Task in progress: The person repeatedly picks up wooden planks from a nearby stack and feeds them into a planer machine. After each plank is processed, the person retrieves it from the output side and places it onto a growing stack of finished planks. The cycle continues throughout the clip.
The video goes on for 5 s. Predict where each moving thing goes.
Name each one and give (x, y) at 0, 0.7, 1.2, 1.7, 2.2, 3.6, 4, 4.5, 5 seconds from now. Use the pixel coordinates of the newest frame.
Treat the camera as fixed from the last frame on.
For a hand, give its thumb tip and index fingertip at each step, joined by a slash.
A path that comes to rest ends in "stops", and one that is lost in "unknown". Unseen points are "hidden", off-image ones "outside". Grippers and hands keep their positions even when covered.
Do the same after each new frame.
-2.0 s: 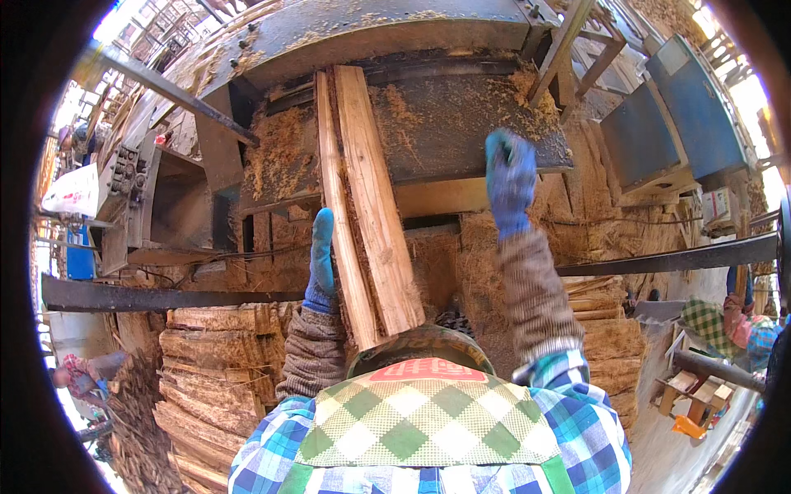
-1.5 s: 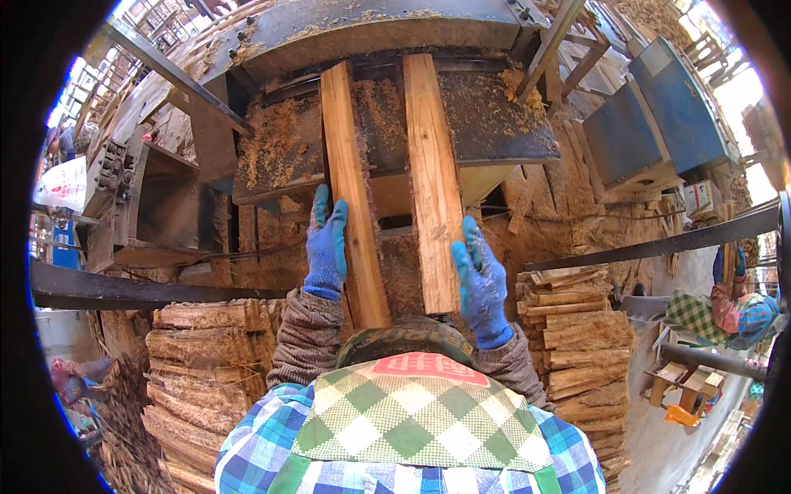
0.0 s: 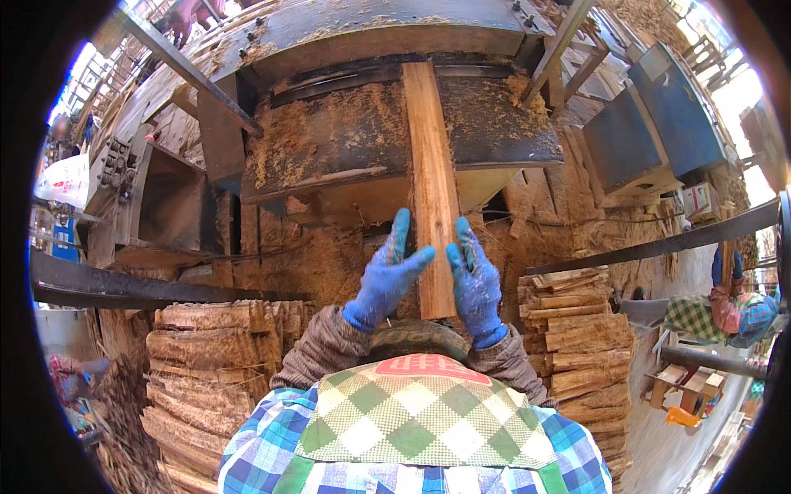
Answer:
wooden plank: (433, 185) (432, 116) hidden hidden hidden hidden hidden hidden hidden
bundle of wooden planks: hidden hidden hidden (197, 440) (197, 440) (207, 443) (216, 432) (212, 433) (245, 257)
left hand: (426, 253)/(403, 211) (436, 192)/(406, 155) (442, 151)/(418, 124) (376, 317)/(360, 311) (271, 470)/(265, 440) (277, 462)/(260, 449) (235, 461)/(233, 444) (283, 423)/(283, 405) (314, 374)/(314, 340)
right hand: (450, 250)/(461, 224) (466, 126)/(478, 118) (453, 109)/(474, 97) (380, 184)/(380, 152) (224, 439)/(206, 413) (242, 476)/(226, 434) (220, 455)/(219, 411) (300, 488)/(242, 452) (372, 360)/(364, 289)

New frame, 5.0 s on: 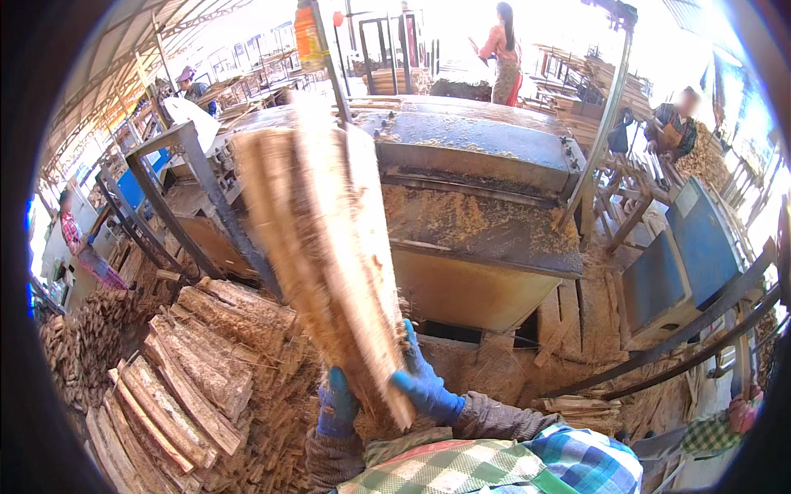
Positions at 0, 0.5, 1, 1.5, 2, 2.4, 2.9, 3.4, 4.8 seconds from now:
bundle of wooden planks: (331, 259) (421, 272) (406, 270) (420, 265) (422, 262) hidden hidden hidden (408, 272)
narrow bark-edged plank: hidden hidden (456, 282) (514, 273) (519, 256) (519, 213) hidden hidden hidden
tapered wooden plank: hidden hidden hidden (442, 268) (440, 266) (454, 274) (475, 286) (495, 266) hidden
left hand: (333, 369)/(345, 349) (405, 274)/(445, 280) (406, 273)/(440, 286) (418, 262)/(456, 275) (419, 260)/(451, 270) unknown
right hand: (389, 371)/(403, 326) (452, 318)/(434, 313) (455, 339)/(471, 327) (524, 320)/(531, 311) (532, 288)/(541, 282) (535, 224)/(543, 223) (486, 332)/(501, 318) (510, 302)/(519, 295) (477, 315)/(490, 307)

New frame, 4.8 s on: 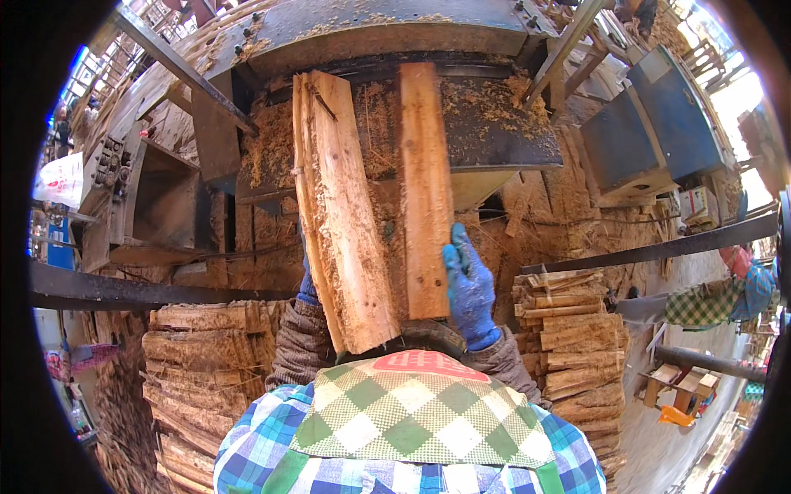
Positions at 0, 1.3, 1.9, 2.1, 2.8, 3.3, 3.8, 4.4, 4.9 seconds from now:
bundle of wooden planks: (340, 212) (332, 210) (297, 193) (297, 196) (304, 193) hidden hidden hidden hidden
wide wooden plank: (350, 210) (353, 191) (380, 168) (375, 137) hidden hidden hidden hidden hidden
pale wooden plank: hidden (311, 216) (301, 193) (300, 196) (311, 192) (352, 189) (347, 132) hidden hidden
smooth wooden plank: hidden hidden hidden hidden (294, 191) (291, 200) (298, 197) (316, 198) (437, 174)
left hand: (310, 196)/(356, 181) (272, 226)/(316, 201) (266, 206)/(309, 186) (266, 211)/(310, 191) (289, 205)/(314, 188) (278, 211)/(271, 196) (282, 223)/(270, 204) (303, 216)/(290, 199) (436, 302)/(413, 247)
right hand: (447, 250)/(457, 229) (421, 175)/(426, 157) (409, 215)/(420, 197) (411, 157)/(422, 147) (363, 195)/(368, 161) (377, 243)/(390, 212) (381, 134)/(393, 117) (358, 221)/(370, 194) (464, 236)/(477, 215)

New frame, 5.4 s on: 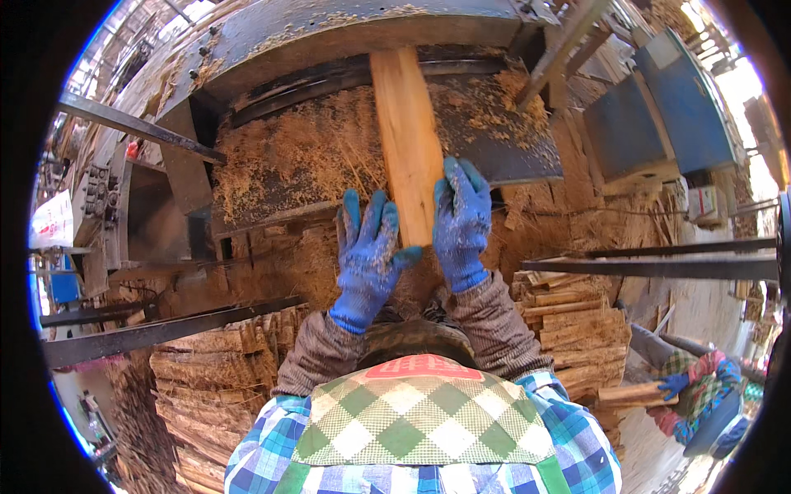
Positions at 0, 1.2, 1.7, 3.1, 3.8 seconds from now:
bunch of thin wooden planks: hidden (233, 454) (222, 450) (211, 459) (213, 460)
left hand: (416, 250)/(392, 207) (318, 464)/(316, 443) outside (266, 482)/(254, 474) outside
right hand: (455, 178)/(452, 164) (312, 362)/(304, 349) (268, 461)/(270, 454) (261, 451)/(238, 441) (257, 476)/(227, 460)

